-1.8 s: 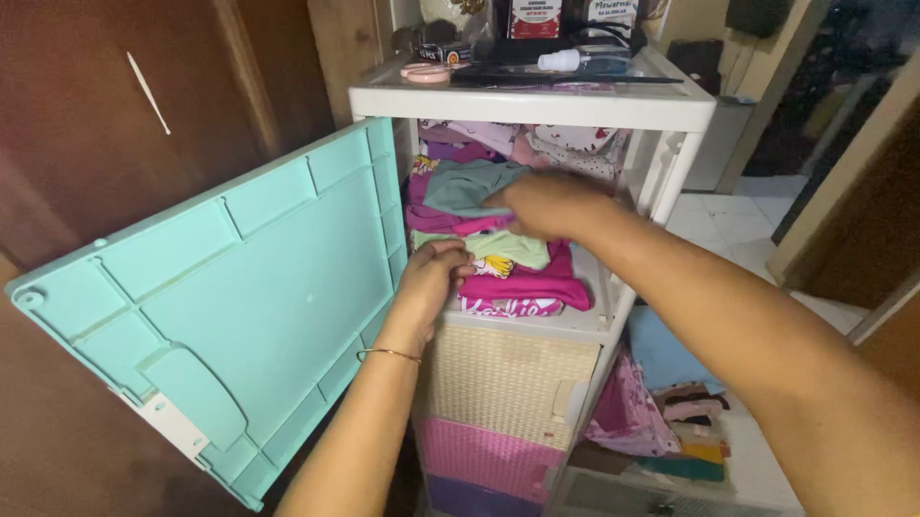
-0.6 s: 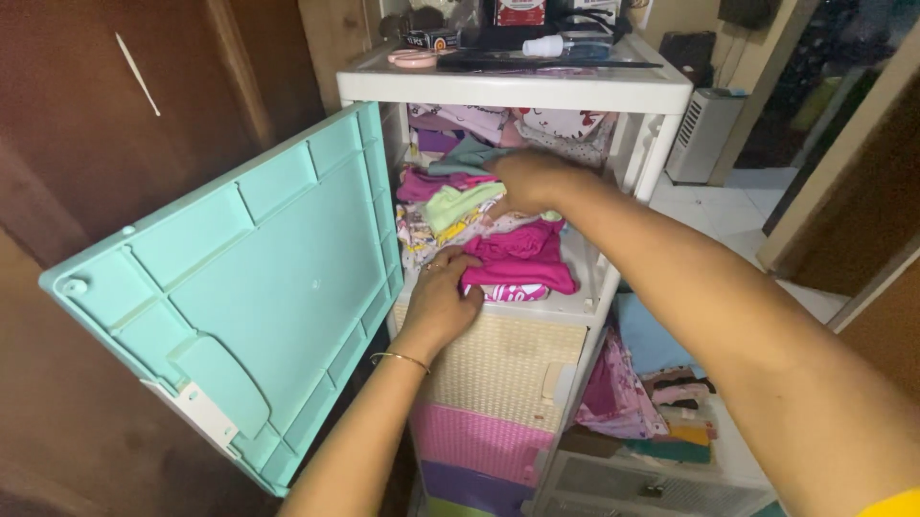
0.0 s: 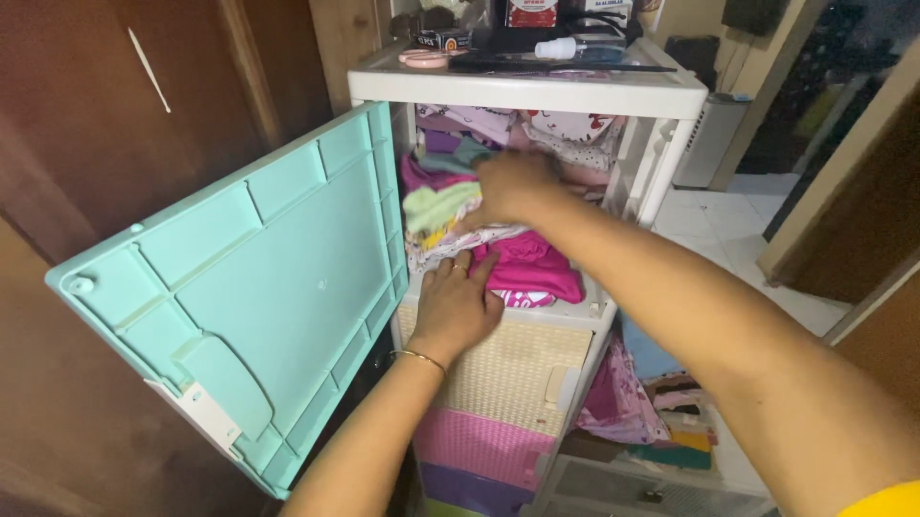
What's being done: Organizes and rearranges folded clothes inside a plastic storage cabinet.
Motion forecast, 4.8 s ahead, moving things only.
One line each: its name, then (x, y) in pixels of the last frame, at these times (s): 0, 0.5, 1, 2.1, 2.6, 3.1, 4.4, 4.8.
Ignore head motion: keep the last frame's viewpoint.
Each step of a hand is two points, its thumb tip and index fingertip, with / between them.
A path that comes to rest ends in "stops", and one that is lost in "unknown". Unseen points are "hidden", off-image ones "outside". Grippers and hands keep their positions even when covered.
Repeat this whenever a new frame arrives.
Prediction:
grey-teal folded garment: (460, 155) (464, 169) (537, 128) (495, 155) (495, 167) (493, 181) (528, 179) (539, 186)
light green cartoon shirt: (440, 205) (449, 221) (483, 177) (481, 178) (491, 167) (468, 225) (472, 224) (504, 241)
yellow cartoon print garment: (437, 236) (448, 247) (458, 207) (469, 211) (468, 201) (449, 234) (462, 250) (508, 270)
white dotted garment: (460, 246) (424, 259) (476, 229) (477, 244) (492, 249) (446, 245) (468, 269) hidden
deep pink folded garment: (532, 267) (530, 272) (537, 256) (543, 287) stops
purple-pink garment with glittery print: (431, 175) (435, 194) (468, 134) (465, 153) (449, 147) (463, 183) (450, 192) (504, 227)
left hand: (491, 295)/(492, 249) (503, 300)/(503, 272) (520, 281)/(472, 250) (511, 237)/(496, 227) (495, 241)/(495, 235) (483, 249)/(492, 238) (529, 281)/(519, 277) (504, 215)/(501, 214)
right hand: (464, 239)/(484, 179) (498, 225)/(479, 190) (543, 182)/(533, 135) (513, 212)/(523, 179) (510, 196)/(520, 176) (523, 245)/(500, 189) (513, 265)/(507, 186) (502, 274)/(500, 185)

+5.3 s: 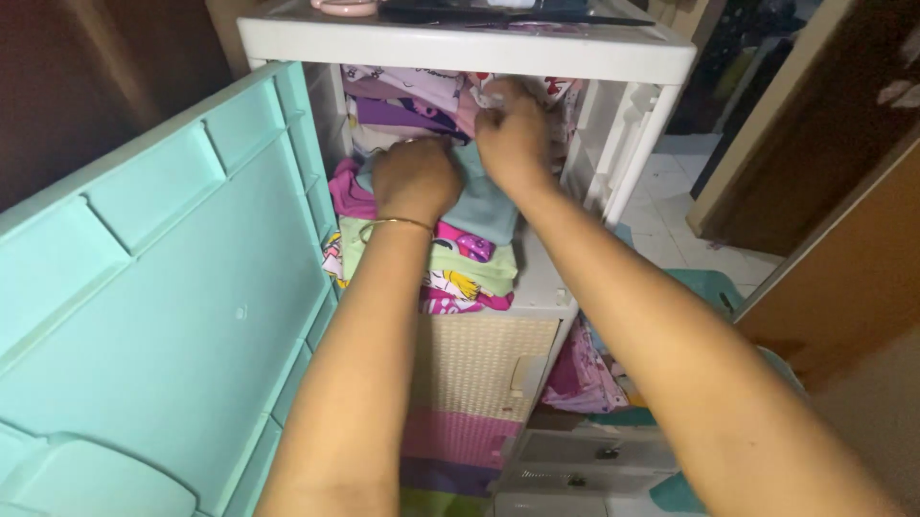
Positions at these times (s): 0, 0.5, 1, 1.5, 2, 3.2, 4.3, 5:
grey-teal folded garment: (477, 198) (463, 200) (478, 195) (478, 195) (478, 195) (478, 195) (478, 195) (516, 170)
purple-pink garment with glittery print: (457, 238) (457, 238) (457, 238) (457, 238) (457, 238) (457, 238) (457, 238) (483, 232)
pink and white cat-face garment: (525, 90) (505, 91) (498, 85) (491, 79) (489, 113) (487, 103) (493, 88) (550, 108)
left hand: (444, 162)/(443, 157) (454, 162)/(451, 143) (493, 66)/(480, 58) (489, 64)/(498, 60) (453, 44)/(498, 49) (453, 93)/(451, 80) (470, 98)/(470, 105) (431, 206)/(433, 190)
right hand: (484, 109)/(487, 87) (517, 63)/(525, 46) (530, 47)/(545, 35) (495, 68)/(503, 47) (512, 135)/(478, 96) (461, 75)/(468, 60) (450, 137)/(480, 136) (542, 168)/(535, 151)

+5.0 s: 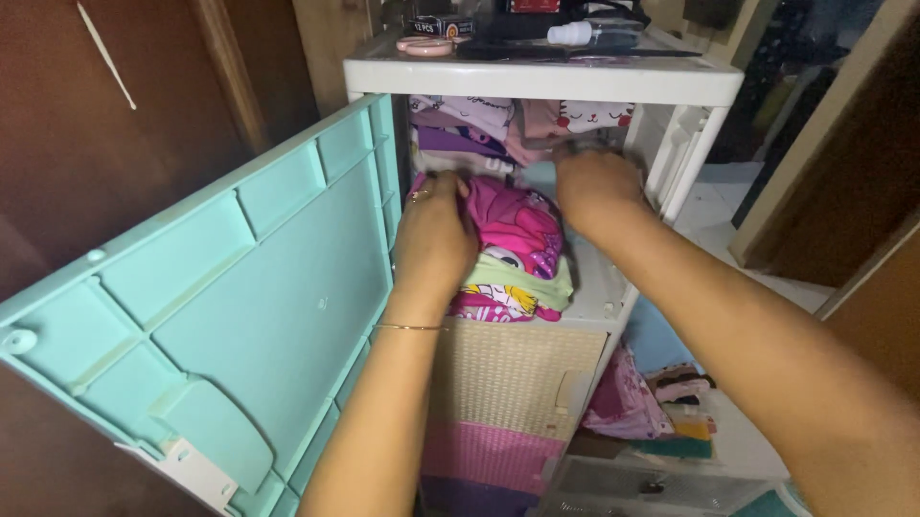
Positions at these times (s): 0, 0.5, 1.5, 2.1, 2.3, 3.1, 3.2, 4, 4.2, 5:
grey-teal folded garment: (543, 178) (594, 251) stops
purple-pink garment with glittery print: (506, 223) (518, 223) (499, 203) (492, 217) (463, 217) (463, 217) (463, 217) (463, 217) (441, 190) (528, 251)
plain magenta folded garment: hidden (623, 400) (597, 407) (643, 353) (695, 346) (553, 372) (554, 367) (627, 260) (647, 229) (496, 186)
left hand: (458, 210)/(460, 194) (464, 227)/(468, 200) (483, 251)/(486, 242) (508, 258)/(511, 235) (527, 262)/(518, 269) (530, 348)/(593, 344) (526, 348)/(578, 343) (522, 237)/(521, 238) (526, 199)/(510, 193) (439, 188)/(434, 174)
right hand: (570, 180)/(564, 165) (554, 257)/(520, 220) (596, 401)/(590, 387) (651, 315)/(648, 307) (689, 291)/(673, 284) (562, 360)/(569, 268) (593, 323)/(594, 266) (655, 261)/(620, 236) (675, 219)/(644, 197) (539, 220)/(498, 192)

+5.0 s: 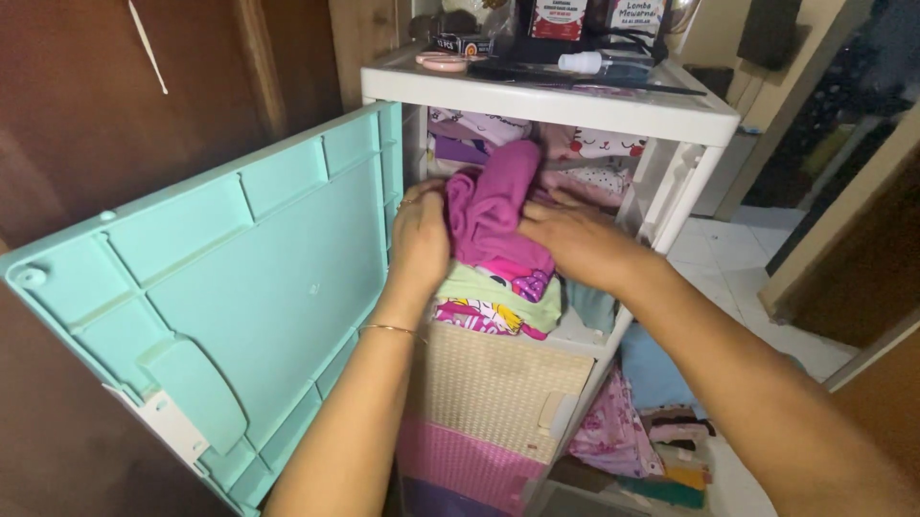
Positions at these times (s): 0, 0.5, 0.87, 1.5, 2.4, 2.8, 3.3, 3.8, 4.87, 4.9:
purple-pink garment with glittery print: (515, 276) (518, 292) (525, 286) (470, 293) (488, 243) (525, 186) (540, 176) hidden (517, 138) (517, 139)
plain magenta folded garment: (496, 213) (489, 210) (494, 209) (495, 200) (517, 183) (538, 159) (540, 153) (518, 140) hidden hidden
left hand: (444, 209)/(442, 195) (504, 201)/(458, 169) (456, 191)/(457, 169) (471, 190)/(491, 182) (485, 128)/(506, 127) (510, 96)/(536, 95) (540, 132)/(539, 126) (518, 114)/(534, 117) (512, 143)/(509, 151) (513, 150)/(507, 155)
right hand: (535, 248)/(499, 218) (520, 277)/(481, 214) (549, 292)/(517, 245) (495, 304)/(501, 262) (552, 141)/(545, 144) (602, 106)/(617, 100) (571, 96)/(590, 90) (520, 153)/(532, 137) (525, 149)/(518, 123) (523, 149)/(515, 123)

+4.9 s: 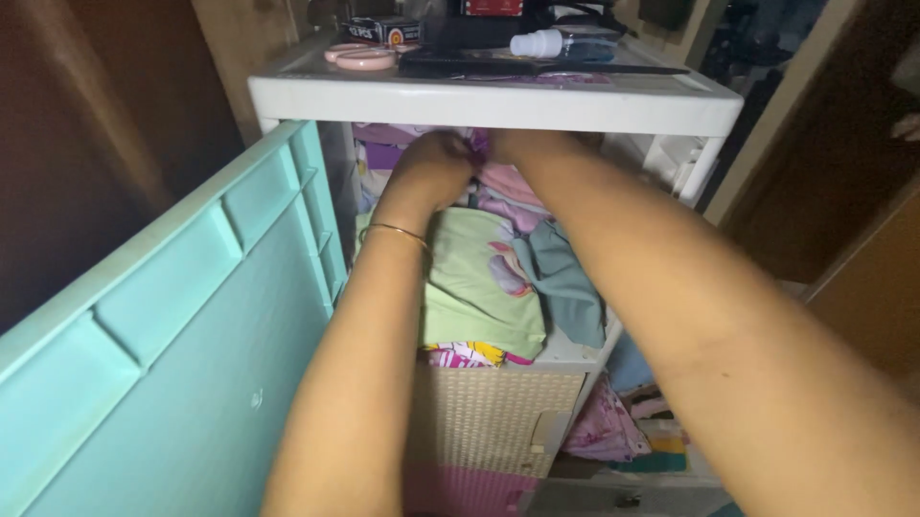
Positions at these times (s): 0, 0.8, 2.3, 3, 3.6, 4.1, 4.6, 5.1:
light green cartoon shirt: (474, 284) (493, 267) (425, 205) (437, 253) (438, 226) (435, 247) (429, 227) (438, 213)
yellow cartoon print garment: (471, 352) (471, 352) (452, 294) (437, 320) (442, 285) (434, 298) (429, 273) (440, 261)
white dotted garment: hidden hidden (394, 363) (394, 363) (394, 363) (451, 337) (475, 315) (463, 310)
deep pink folded garment: (516, 359) (516, 359) (516, 359) (516, 359) (516, 359) (516, 359) (516, 359) (501, 336)
purple-pink garment with glittery print: (480, 144) (567, 153) stops
left hand: (477, 159)/(470, 163) (486, 267)/(483, 256) (494, 328)/(502, 351) (500, 374)/(503, 382) (444, 367)/(447, 357) (435, 364)/(412, 325) (440, 326)/(433, 303) (431, 325)/(436, 316)
right hand: (489, 157)/(474, 124) (493, 243)/(526, 208) (481, 150)/(468, 154) (479, 248)/(484, 237) (494, 213)/(496, 160) (470, 239)/(477, 248) (477, 214)/(468, 227) (497, 196)/(471, 211)

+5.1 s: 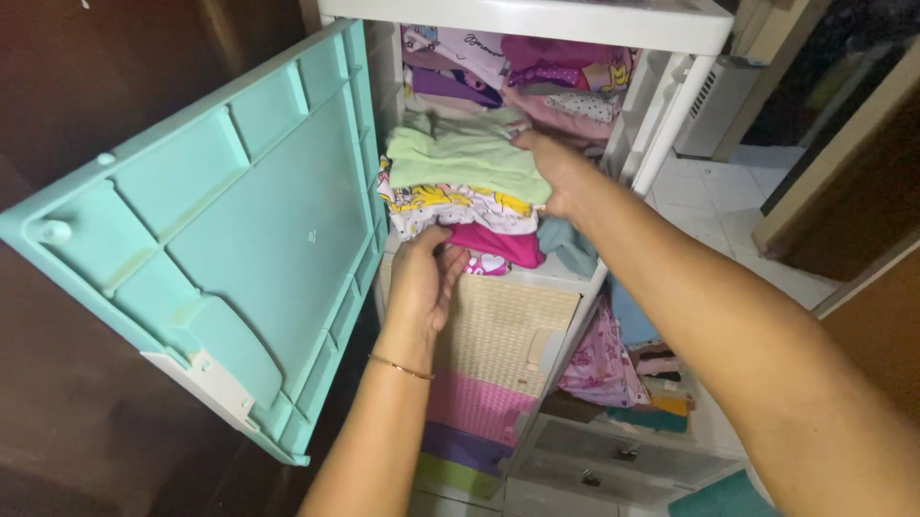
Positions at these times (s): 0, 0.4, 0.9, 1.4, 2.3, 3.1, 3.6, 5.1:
light green cartoon shirt: (463, 155) (450, 123) (473, 92) (481, 139) (476, 151) (457, 182) (455, 181) (453, 149)
yellow cartoon print garment: (460, 198) (442, 174) (444, 127) (503, 208) (485, 211) (507, 243) (430, 207) (520, 175)
white dotted garment: (467, 218) (441, 203) (452, 160) (528, 219) (496, 219) (431, 211) (398, 206) hidden
deep pink folded garment: (496, 243) (486, 235) (476, 236) (489, 254) (498, 229) (516, 253) (436, 230) hidden
left hand: (442, 231)/(447, 227) (465, 222)/(469, 241) (463, 231)/(465, 230) (411, 122)/(449, 104) (441, 148)/(459, 175) (468, 235)/(412, 230) (504, 232)/(462, 230) (439, 200)/(401, 183)
right hand: (511, 137)/(489, 149) (504, 102)/(484, 109) (538, 67)/(517, 69) (558, 130)/(541, 140) (502, 150)/(491, 175) (488, 186)/(492, 181) (474, 150)/(475, 129) (439, 210)/(414, 153)

